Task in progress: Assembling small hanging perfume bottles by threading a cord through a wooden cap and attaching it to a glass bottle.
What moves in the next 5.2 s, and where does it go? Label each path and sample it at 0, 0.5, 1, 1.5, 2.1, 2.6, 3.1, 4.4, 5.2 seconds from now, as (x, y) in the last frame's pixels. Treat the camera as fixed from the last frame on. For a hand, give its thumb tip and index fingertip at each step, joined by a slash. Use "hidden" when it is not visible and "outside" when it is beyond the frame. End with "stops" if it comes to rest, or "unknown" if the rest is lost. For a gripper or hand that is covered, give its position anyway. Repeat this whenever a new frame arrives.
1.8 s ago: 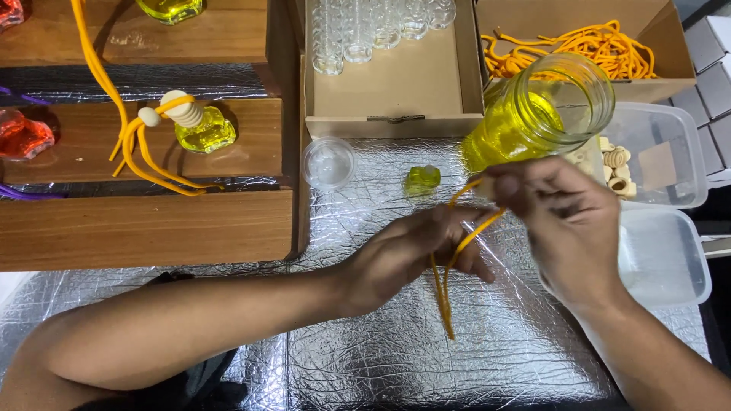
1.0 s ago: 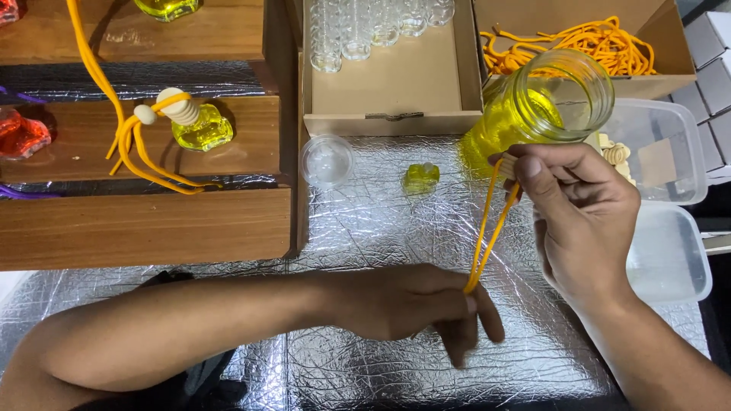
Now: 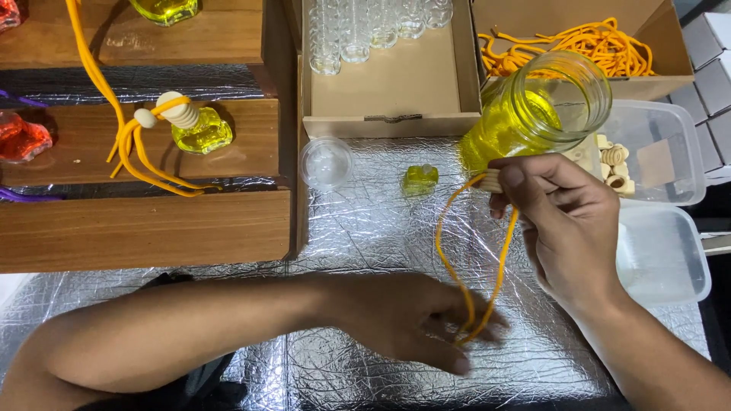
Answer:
small glass bottle of yellow perfume: (419, 180) (419, 180) (434, 197) (447, 204) (441, 198) (440, 198) (438, 196) (439, 204) (430, 200)
wooden bottle cap: (491, 180) (491, 184) (455, 192) (457, 189) (459, 186) (464, 184) (466, 184) (462, 185) (455, 189)
orange cord: (503, 253) (464, 174) (432, 181) (434, 178) (435, 176) (440, 172) (444, 170) (441, 176) (436, 183)
left hand: (466, 370)/(504, 327) (425, 222)/(445, 185) (432, 207)/(452, 177) (453, 216)/(454, 193) (447, 212)/(447, 195) (431, 194)/(452, 187) (455, 220)/(450, 178) (432, 198)/(439, 194) (453, 215)/(432, 192)
right hand: (510, 177)/(504, 175) (507, 180)/(508, 175) (466, 197)/(466, 181) (471, 195)/(472, 181) (474, 195)/(469, 182) (466, 204)/(475, 180) (468, 202)/(483, 179) (466, 204)/(476, 179) (457, 207)/(465, 185)

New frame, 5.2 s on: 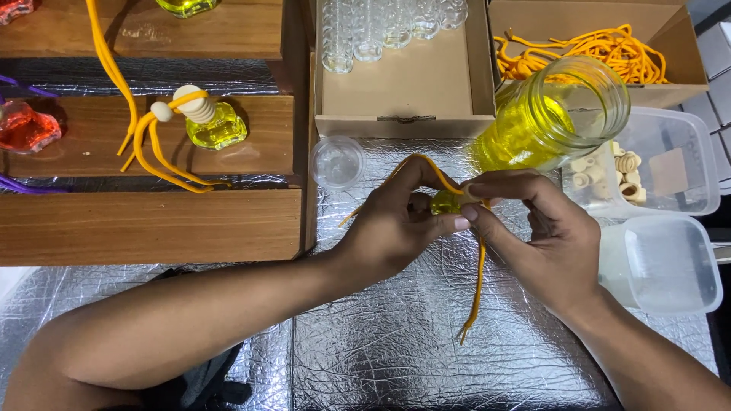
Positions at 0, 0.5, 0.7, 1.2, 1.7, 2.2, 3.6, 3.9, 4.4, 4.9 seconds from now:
small glass bottle of yellow perfume: (448, 203) (449, 208) (458, 211) (469, 202) (461, 206) (454, 214) (444, 226) (445, 228) (464, 197) (446, 203)
wooden bottle cap: (469, 193) (473, 194) (484, 194) (489, 190) (486, 191) (481, 200) (471, 215) (474, 216) (487, 193) (462, 195)
orange cord: (450, 186) (450, 189) (460, 190) (467, 186) (461, 187) (457, 195) (451, 208) (453, 209) (465, 182) (485, 210)
left hand: (468, 219)/(446, 195) (469, 227)/(449, 202) (467, 226)/(451, 207) (465, 213)/(469, 201) (470, 228)/(476, 192) (474, 231)/(477, 208) (468, 237)/(454, 228) (467, 238)/(449, 235) (458, 208)/(442, 175) (425, 231)/(447, 171)
right hand: (471, 211)/(480, 189) (475, 212)/(486, 191) (482, 211)/(493, 166) (489, 202)/(523, 162) (481, 203)/(475, 178) (478, 208)/(475, 195) (466, 223)/(469, 212) (466, 224)/(470, 214) (480, 197)/(484, 181) (456, 214)/(460, 182)

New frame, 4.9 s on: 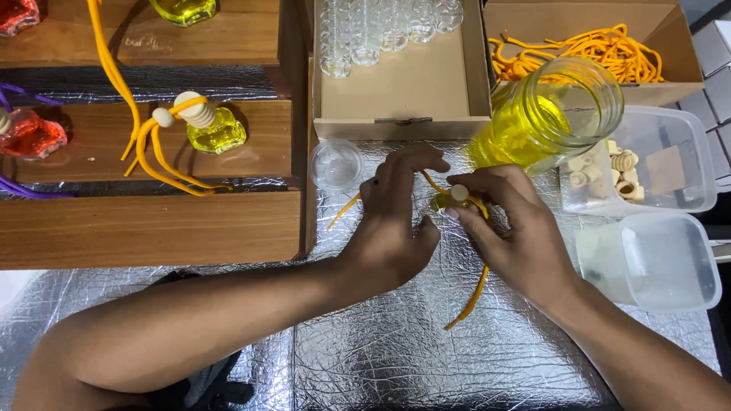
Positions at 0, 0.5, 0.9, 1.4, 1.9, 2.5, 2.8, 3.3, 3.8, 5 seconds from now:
orange cord: (481, 209) (477, 208) (477, 207) (439, 179) (439, 179) (439, 179) (471, 240) (451, 240) (443, 244) (454, 238)
left hand: (422, 230)/(443, 170) (429, 226)/(434, 182) (416, 229)/(464, 178) (391, 226)/(388, 217) (380, 230)/(384, 219) (402, 250)/(415, 250) (457, 216)/(454, 210) (450, 212)/(457, 201) (446, 212)/(446, 188) (452, 214)/(459, 211)
right hand: (453, 214)/(456, 182) (453, 211)/(460, 185) (454, 207)/(470, 194) (472, 241)/(469, 237) (482, 333)/(454, 323) (457, 317)/(461, 319) (474, 228)/(475, 219) (458, 219)/(463, 214) (468, 217)/(470, 211) (472, 229)/(473, 218)

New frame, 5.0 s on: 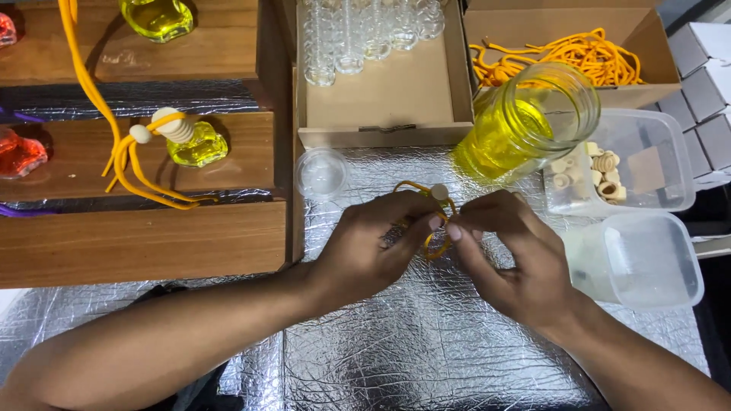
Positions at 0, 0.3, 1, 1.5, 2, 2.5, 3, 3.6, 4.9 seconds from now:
orange cord: (437, 244) (448, 241) (443, 237) (444, 237) (443, 241) (447, 234) (435, 237) (406, 183) (404, 183)
small wooden bead: hidden hidden hidden hidden hidden hidden (450, 216) (443, 228) (440, 227)
left hand: (434, 221)/(442, 217) (441, 232)/(448, 227) (435, 238)/(438, 231) (431, 233)/(434, 229) (431, 231)/(433, 229) (430, 230)/(433, 229) (433, 230)/(437, 235) (433, 235)/(431, 246) (439, 235)/(439, 235)
right hand: (455, 235)/(455, 223) (470, 231)/(473, 217) (600, 171)/(580, 160) (596, 172)/(586, 169) (605, 175)/(599, 177) (475, 255)/(478, 222) (454, 236)/(459, 202) (450, 249)/(452, 225) (453, 232)/(455, 227)

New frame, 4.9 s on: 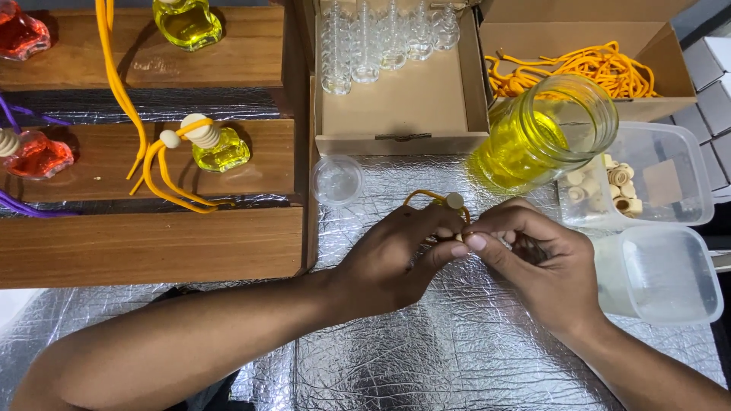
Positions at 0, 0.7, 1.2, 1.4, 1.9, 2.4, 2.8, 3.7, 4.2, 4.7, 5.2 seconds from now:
orange cord: (425, 193) (423, 193) (465, 231) (468, 235) (468, 235) (466, 219) (469, 237) (466, 219) (499, 232) (486, 255) (540, 227)
small wooden bead: (460, 237) (454, 233) (458, 238) (459, 237) (458, 237) (459, 239) (457, 239) (456, 242) (459, 235) (458, 224) (457, 213)
left hand: (463, 246)/(460, 246) (453, 239)/(457, 235) (457, 247)/(465, 238) (459, 249)/(464, 240) (459, 250)/(461, 243) (461, 252)/(470, 239) (460, 250)/(464, 243) (461, 250)/(466, 247) (459, 242)/(469, 225) (456, 247)/(464, 233) (459, 219)/(459, 208)
right hand: (472, 242)/(474, 238) (492, 238)/(488, 216) (477, 237)/(481, 230) (483, 240)/(483, 233) (490, 236)/(486, 230) (479, 243)/(487, 235) (489, 236)/(494, 228) (473, 246)/(478, 233) (500, 243)/(520, 208) (470, 257)/(468, 239) (579, 217)/(579, 227)

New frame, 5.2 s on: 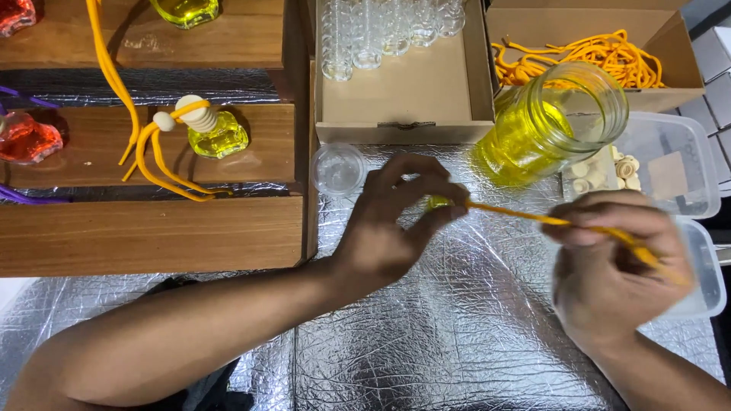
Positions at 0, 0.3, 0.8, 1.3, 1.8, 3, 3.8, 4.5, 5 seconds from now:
small glass bottle of yellow perfume: (439, 202) (439, 198) (443, 202) (435, 210) (453, 219) (435, 202) (441, 209) (433, 204) (433, 210)
wooden bottle cap: (454, 192) (453, 191) (455, 188) (455, 203) (472, 220) (452, 204) (458, 211) (450, 204) (452, 205)
orange cord: (546, 219) (547, 209) (478, 271) (487, 261) (532, 290) (472, 205) (522, 239) (505, 235) (507, 231)
small wooden bead: (461, 204) (457, 200) (452, 213) (479, 217) hidden (484, 209) (480, 214) stops
left hand: (463, 210)/(463, 199) (456, 207)/(459, 190) (445, 217)/(456, 181) (461, 227)/(452, 176) (460, 225)/(461, 206) (442, 211)/(455, 196) (444, 217)/(463, 202) (441, 212)/(453, 197) (442, 213)/(456, 199)
right hand: (586, 209)/(587, 219) (575, 205)/(586, 199) (570, 215)/(533, 196) (471, 234)/(474, 221) (494, 219)/(484, 210) (507, 220)/(501, 204) (492, 232)/(489, 235) (485, 240)/(479, 235) (482, 231)/(472, 240)

